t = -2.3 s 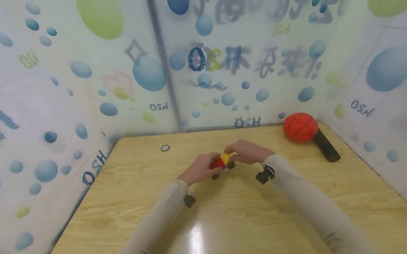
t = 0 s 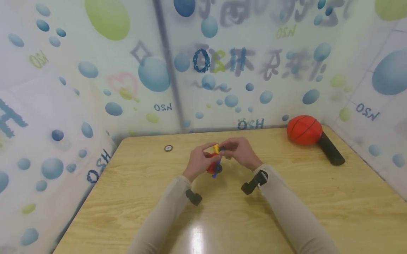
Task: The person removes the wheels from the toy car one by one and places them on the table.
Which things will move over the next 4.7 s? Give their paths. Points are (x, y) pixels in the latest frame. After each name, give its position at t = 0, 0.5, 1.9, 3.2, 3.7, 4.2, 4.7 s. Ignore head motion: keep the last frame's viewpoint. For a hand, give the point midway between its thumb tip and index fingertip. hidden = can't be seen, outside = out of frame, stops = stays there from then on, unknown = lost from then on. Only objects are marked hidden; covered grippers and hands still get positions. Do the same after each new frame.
small black toy wheel: (223, 149) (222, 149) (249, 146) (251, 143) stops
small black toy wheel: (218, 169) (219, 167) (209, 170) (211, 168) (212, 166) stops
left hand: (216, 150) (214, 150) (210, 152) (211, 150) (209, 147) stops
right hand: (215, 150) (216, 150) (246, 147) (243, 136) (224, 144) (209, 164) (205, 166)

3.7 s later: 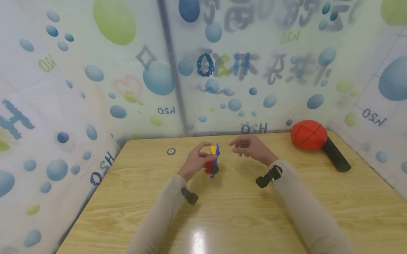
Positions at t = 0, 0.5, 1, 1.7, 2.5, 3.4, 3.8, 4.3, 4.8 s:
small black toy wheel: (215, 169) (216, 167) (216, 166) (215, 167) (226, 153) (262, 147) stops
right hand: (227, 148) (212, 168) (208, 170) (206, 171) (219, 156) (257, 149) stops

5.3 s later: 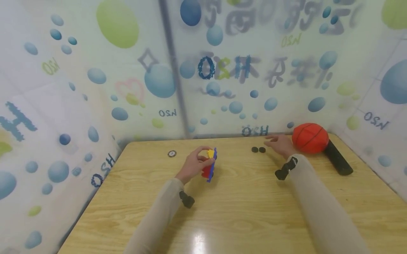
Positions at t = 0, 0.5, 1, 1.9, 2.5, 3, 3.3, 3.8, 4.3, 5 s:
red, yellow and blue toy car: (209, 164) (210, 163) (209, 161) (210, 162) (215, 160) (217, 158) (218, 158) (217, 159) (217, 161) (216, 165)
small black toy wheel: hidden hidden hidden hidden (220, 167) (224, 160) (225, 158) (226, 154) (226, 153) (225, 157)
small black toy wheel: hidden hidden hidden hidden (212, 168) (214, 172) (215, 172) (217, 174) stops
left hand: (210, 155) (210, 154) (206, 151) (204, 153) (202, 151) (218, 158) (218, 158) (218, 157) (219, 154) (220, 158)
right hand: (262, 140) (246, 145) (224, 156) (210, 167) (215, 159) (220, 153) (221, 149) (221, 151) (217, 155) (217, 159)

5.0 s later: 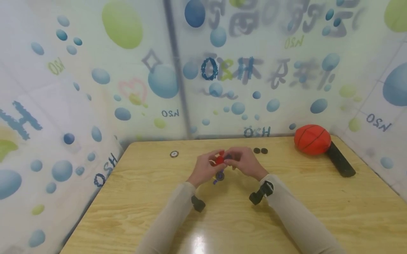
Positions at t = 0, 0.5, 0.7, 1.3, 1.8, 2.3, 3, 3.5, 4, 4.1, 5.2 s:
small black toy wheel: (228, 157) (236, 151) (239, 153) (257, 150) (272, 151) (272, 152) (272, 151) (272, 151) (272, 151) (272, 151) hidden
right hand: (219, 160) (228, 152) (233, 156) (256, 150) (268, 151) (269, 154) (270, 152) (270, 152) (270, 152) (270, 152) (249, 152)

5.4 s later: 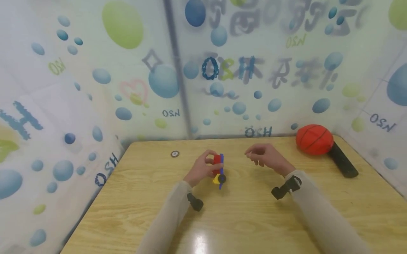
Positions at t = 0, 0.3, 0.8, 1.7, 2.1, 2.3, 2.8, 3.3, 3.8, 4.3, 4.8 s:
small black toy wheel: (222, 179) (222, 176) (224, 173) (224, 175) (224, 174) (230, 167) (243, 163) (264, 159) (282, 152) stops
left hand: (218, 161) (217, 159) (217, 157) (220, 157) (218, 156) (215, 157) (218, 163) (215, 165) (217, 167) (218, 171) (219, 171)
right hand: (243, 155) (231, 165) (217, 176) (215, 180) (215, 178) (221, 170) (236, 166) (259, 161) (276, 154) stops

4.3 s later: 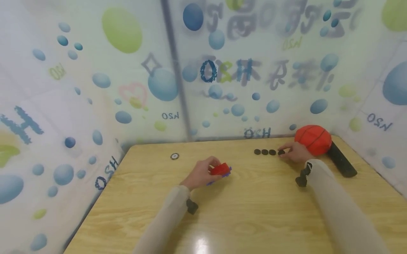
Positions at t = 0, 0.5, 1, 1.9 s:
right hand: (275, 154) (275, 153) (274, 153) (249, 153)

